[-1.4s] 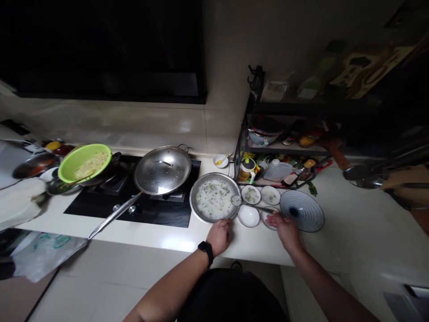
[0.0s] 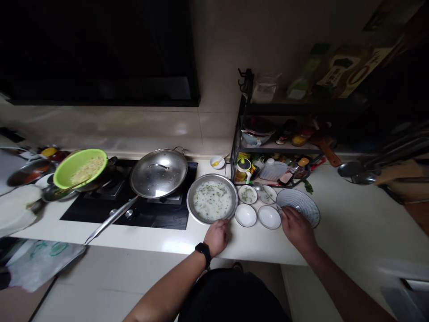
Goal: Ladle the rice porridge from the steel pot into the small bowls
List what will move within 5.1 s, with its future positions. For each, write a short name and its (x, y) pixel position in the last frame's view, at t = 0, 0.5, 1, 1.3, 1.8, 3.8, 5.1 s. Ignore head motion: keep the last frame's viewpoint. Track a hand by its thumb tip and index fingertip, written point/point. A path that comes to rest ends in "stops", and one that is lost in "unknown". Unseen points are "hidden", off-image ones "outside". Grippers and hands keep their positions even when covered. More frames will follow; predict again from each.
long-handled steel ladle: (270, 199) (235, 197) (228, 198) (230, 199) (237, 200) (280, 198) (226, 209)
right hand: (280, 213)/(275, 211) (245, 203)/(242, 206) (239, 198)/(237, 205) (243, 197)/(242, 206) (253, 200)/(252, 208) (293, 209)/(289, 212) (240, 205)/(239, 216)

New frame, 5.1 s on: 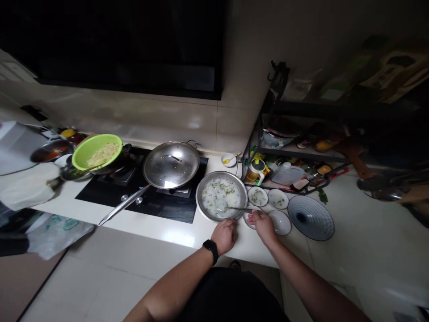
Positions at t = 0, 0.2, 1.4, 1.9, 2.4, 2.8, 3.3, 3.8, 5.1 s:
long-handled steel ladle: (236, 208) (238, 206) (260, 208) (274, 209) (287, 208) (295, 208) (250, 202) (241, 202) (255, 204)
right hand: (252, 207)/(249, 217) (254, 206)/(251, 216) (282, 213)/(277, 221) (297, 218)/(295, 224) unknown

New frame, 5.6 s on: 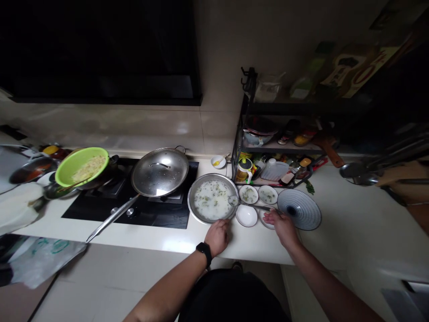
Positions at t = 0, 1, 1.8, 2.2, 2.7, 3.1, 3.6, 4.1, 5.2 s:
long-handled steel ladle: (250, 205) (285, 199) (243, 200) (234, 205) (235, 204) (238, 202) (266, 200) (283, 199) (231, 201)
left hand: (224, 236)/(232, 227) (224, 235)/(232, 227) (224, 236)/(232, 227) (225, 237)/(232, 226) (225, 236)/(232, 227) (225, 236)/(232, 226) (224, 236)/(231, 227) (224, 235)/(231, 228) (200, 234)/(206, 223)
right hand: (268, 207)/(266, 215) (301, 206)/(296, 212) (256, 214)/(250, 210) (243, 211)/(240, 215) (248, 203)/(247, 212) (254, 201)/(252, 210) (289, 206)/(288, 212) (296, 211)/(291, 213) (241, 205)/(238, 208)

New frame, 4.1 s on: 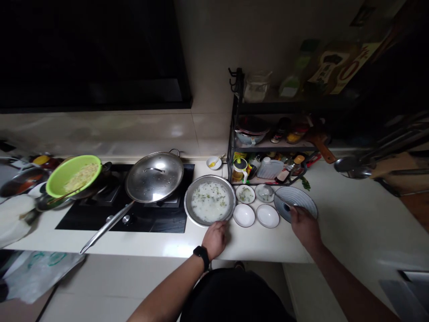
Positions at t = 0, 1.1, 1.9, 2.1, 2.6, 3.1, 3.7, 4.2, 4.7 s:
long-handled steel ladle: (279, 198) (227, 202) (223, 206) (224, 208) (230, 207) (257, 217) (256, 227) (230, 208) (225, 212)
left hand: (222, 237)/(229, 229) (197, 238)/(203, 226) (198, 239)/(206, 227) stops
right hand: (291, 209)/(287, 211) (237, 206)/(235, 209) (236, 208)/(234, 217) (238, 210)/(237, 219) (247, 208)/(245, 217) (281, 226)/(279, 232) (270, 249)/(262, 244) (238, 218)/(235, 217) (237, 211)/(237, 219)

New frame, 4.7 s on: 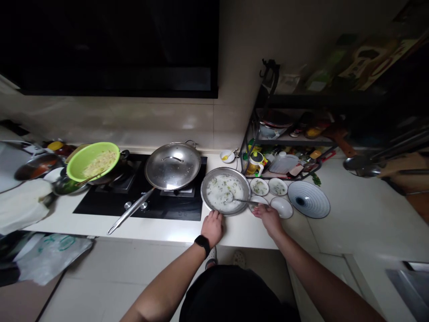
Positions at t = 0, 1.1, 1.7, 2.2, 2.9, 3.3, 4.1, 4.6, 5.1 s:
long-handled steel ladle: (243, 201) (272, 204) (274, 217) (250, 199) (244, 204) (250, 202) (269, 209) (279, 213) (263, 205)
right hand: (257, 200)/(255, 209) (300, 212)/(296, 218) (288, 236)/(279, 233) (259, 210)/(254, 207) (259, 204)/(257, 212) (267, 205)/(264, 212) (289, 214)/(286, 222) (297, 222)/(292, 225) (278, 227)/(271, 221)

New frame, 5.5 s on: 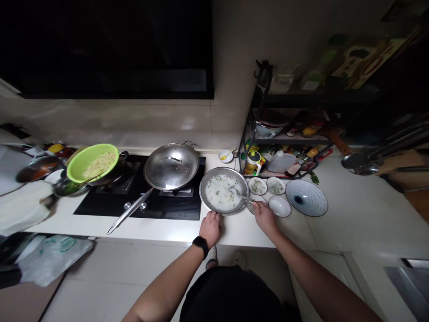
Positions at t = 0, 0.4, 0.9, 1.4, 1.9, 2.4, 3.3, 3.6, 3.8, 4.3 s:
long-handled steel ladle: (244, 198) (242, 200) (248, 198) (259, 202) (272, 207) (296, 214) (249, 197) (245, 199) (245, 200) (248, 199)
right hand: (254, 203)/(251, 205) (256, 199)/(254, 208) (264, 200)/(260, 209) (276, 205)/(275, 212) (293, 213)/(289, 221) (323, 224)/(317, 230) (259, 210)/(253, 207) (254, 202)/(251, 207) (257, 200)/(255, 208) (264, 201)/(261, 209)

